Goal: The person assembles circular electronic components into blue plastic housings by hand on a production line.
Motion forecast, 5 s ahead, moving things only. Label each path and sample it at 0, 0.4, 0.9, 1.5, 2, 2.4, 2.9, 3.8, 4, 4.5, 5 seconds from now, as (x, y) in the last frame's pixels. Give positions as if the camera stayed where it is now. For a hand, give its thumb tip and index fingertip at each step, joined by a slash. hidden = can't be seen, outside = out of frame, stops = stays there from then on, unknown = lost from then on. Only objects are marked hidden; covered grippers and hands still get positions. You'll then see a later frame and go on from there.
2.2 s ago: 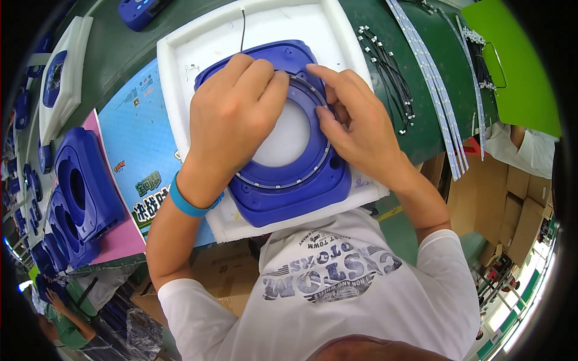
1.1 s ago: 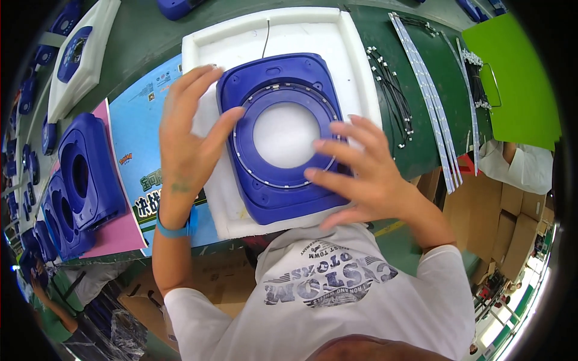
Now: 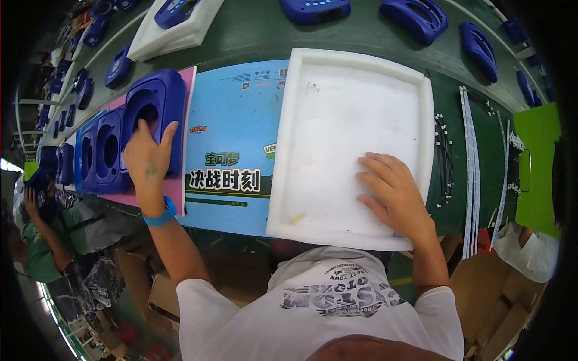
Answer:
blue plastic housing: (152, 116) (189, 141) (193, 175) (211, 111) (355, 163) stops
blue plastic housing: hidden hidden (235, 149) (237, 147) (239, 144) (199, 137) (191, 144) stops
LED strip with black wire: hidden hidden hidden hidden hidden (467, 179) (502, 183) (373, 219) (307, 226) (251, 235) (254, 222)
left hand: (174, 125)/(149, 112) (151, 155)/(167, 135) (188, 245)/(191, 195) (229, 211)/(238, 173) (315, 183)/(326, 141) (226, 148)/(230, 124) (317, 161)/(331, 151) (388, 94)/(409, 92) (382, 104)/(385, 112) (320, 143)/(331, 142) (319, 143)/(329, 146)
right hand: (365, 199)/(364, 178) (367, 198)/(366, 178) (369, 197)/(369, 178) (380, 185)/(384, 169) (461, 154)/(465, 147) (463, 114)/(467, 116) (526, 133)/(524, 132) (412, 161)/(433, 133) (405, 125)/(403, 110) (376, 140)/(374, 131) (374, 126)/(373, 119)

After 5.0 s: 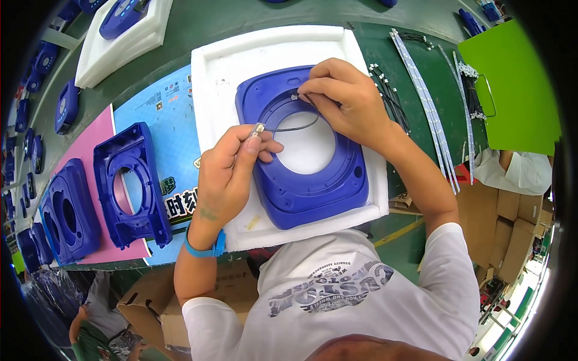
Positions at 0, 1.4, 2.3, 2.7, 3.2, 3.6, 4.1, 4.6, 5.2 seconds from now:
blue plastic housing: (303, 146) (302, 147) (303, 147) (302, 148) (304, 148) (300, 148) (297, 151) (296, 150) (294, 154)
LED strip with black wire: (219, 244) (218, 275) (241, 244) (281, 226) (318, 183) (304, 194) (299, 197) (305, 195) (294, 200)
left hand: (254, 138)/(267, 137) (274, 135)/(282, 117) (277, 111)/(279, 104) (278, 108)/(277, 102) (274, 106)/(276, 99) (274, 110)/(275, 100) (283, 105)/(278, 84) (294, 207)/(290, 196) (299, 144)/(302, 120)
right hand: (308, 99)/(305, 93) (249, 56)/(280, 81) (279, 277)/(252, 270) (310, 281)/(315, 272) (412, 121)/(386, 111) (356, 135)/(340, 96) (344, 141)/(343, 87) (342, 146)/(330, 111) (339, 148)/(327, 124)

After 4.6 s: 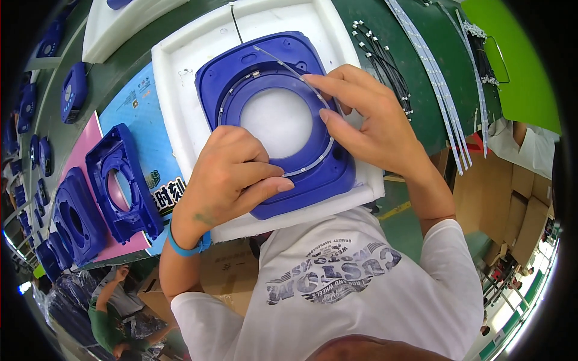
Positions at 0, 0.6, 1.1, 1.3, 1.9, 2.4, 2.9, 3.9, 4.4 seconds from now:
blue plastic housing: (276, 125) (274, 130) (274, 129) (273, 128) (264, 130) (260, 131) outside outside outside
blue plastic housing: (122, 186) (122, 186) (122, 186) (122, 186) (122, 186) (122, 186) (122, 186) (199, 78) (253, 128)
LED strip with black wire: (289, 174) (279, 179) (278, 181) (277, 180) (274, 180) (275, 180) hidden hidden hidden
left hand: (280, 187)/(276, 176) (277, 119)/(275, 92) (275, 91)/(275, 86) (276, 90)/(278, 85) (241, 180)/(219, 168) (249, 182)/(232, 163) (148, 181)/(138, 171) (182, 181)/(121, 187) (278, 218)/(289, 165)
right hand: (327, 115)/(308, 77) (326, 118)/(308, 92) (327, 109)/(311, 79) (327, 109)/(313, 81) (314, 186)/(328, 152) (314, 209)/(305, 173) outside (272, 150)/(243, 111) (385, 47)/(388, 37)

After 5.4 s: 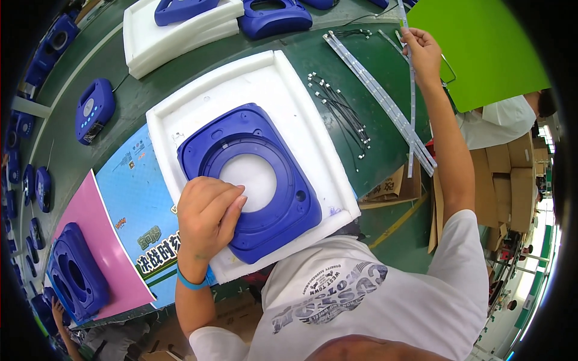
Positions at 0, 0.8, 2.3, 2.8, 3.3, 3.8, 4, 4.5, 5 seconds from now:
blue plastic housing: (247, 182) (247, 182) (247, 182) (247, 182) (244, 191) (239, 194) (242, 192) (239, 195) (244, 191)
LED strip with black wire: (413, 90) (333, 168) (198, 296) (196, 308) (199, 308) (207, 302) (211, 301) (253, 269) (260, 229)
left hand: (243, 198)/(241, 193) (223, 163)/(210, 119) (202, 195)/(201, 178) (190, 199)/(186, 181) (202, 194)/(197, 177) (202, 178)/(203, 169) (203, 169)/(201, 163) (200, 170)/(197, 165) (207, 166)/(203, 162)
right hand: (402, 29)/(403, 31) (321, 132)/(319, 124) (224, 152)/(218, 152) (218, 139)/(210, 126) (170, 123)/(199, 132) (256, 237)/(228, 229) (256, 322)/(236, 321) (331, 289)/(318, 285) (279, 141)/(262, 133)

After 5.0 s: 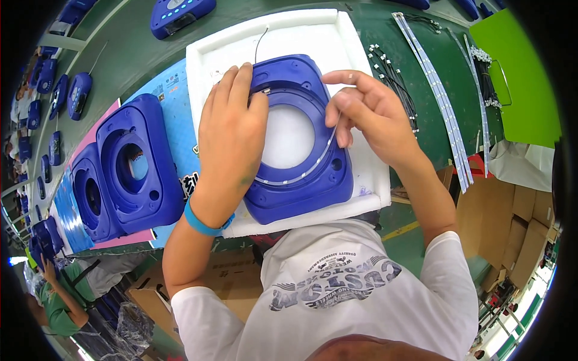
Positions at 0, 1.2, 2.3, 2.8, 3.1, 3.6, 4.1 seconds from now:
blue plastic housing: (286, 138) (284, 142) (279, 141) outside outside outside outside
blue plastic housing: (135, 163) (135, 163) (135, 163) (135, 163) (135, 163) (131, 168) (107, 162)
LED strip with black wire: (294, 180) (286, 189) (275, 190) hidden hidden hidden hidden
left hand: (254, 104)/(250, 98) (268, 108)/(276, 89) (226, 136)/(229, 125) (171, 182)/(165, 171) (171, 182)/(147, 165) (181, 175)/(137, 149) (148, 164)/(111, 145)
right hand: (338, 96)/(321, 84) (323, 120)/(305, 102) (321, 216)/(312, 182) outside outside (301, 68)/(280, 30) (342, 151)/(333, 116)

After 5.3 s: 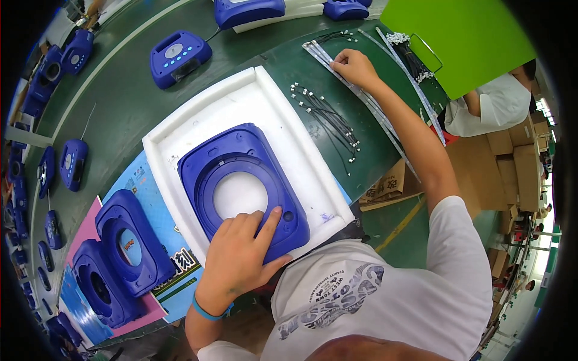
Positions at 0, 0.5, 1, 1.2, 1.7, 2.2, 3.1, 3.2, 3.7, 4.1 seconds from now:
LED strip with black wire: (375, 108) (393, 86) (297, 227) (253, 262) (197, 276) (198, 289) (207, 308) (207, 309) (209, 312) (206, 325)
left hand: (287, 260)/(279, 210) (277, 241)/(264, 197) (229, 186)/(218, 149) (194, 172)/(198, 140) (172, 179)/(175, 164) (179, 182)/(182, 179) (230, 209)/(225, 205) (229, 209)/(225, 205) (229, 208)/(225, 202) (229, 206)/(226, 196)
right hand: (330, 65)/(337, 65) (368, 40)/(365, 36) (278, 208)/(269, 197) (245, 182)/(230, 157) (236, 174)/(229, 167) (226, 171)/(218, 165) (238, 175)/(228, 172) (236, 174)/(226, 170) (238, 172)/(224, 165) (238, 166)/(225, 160)

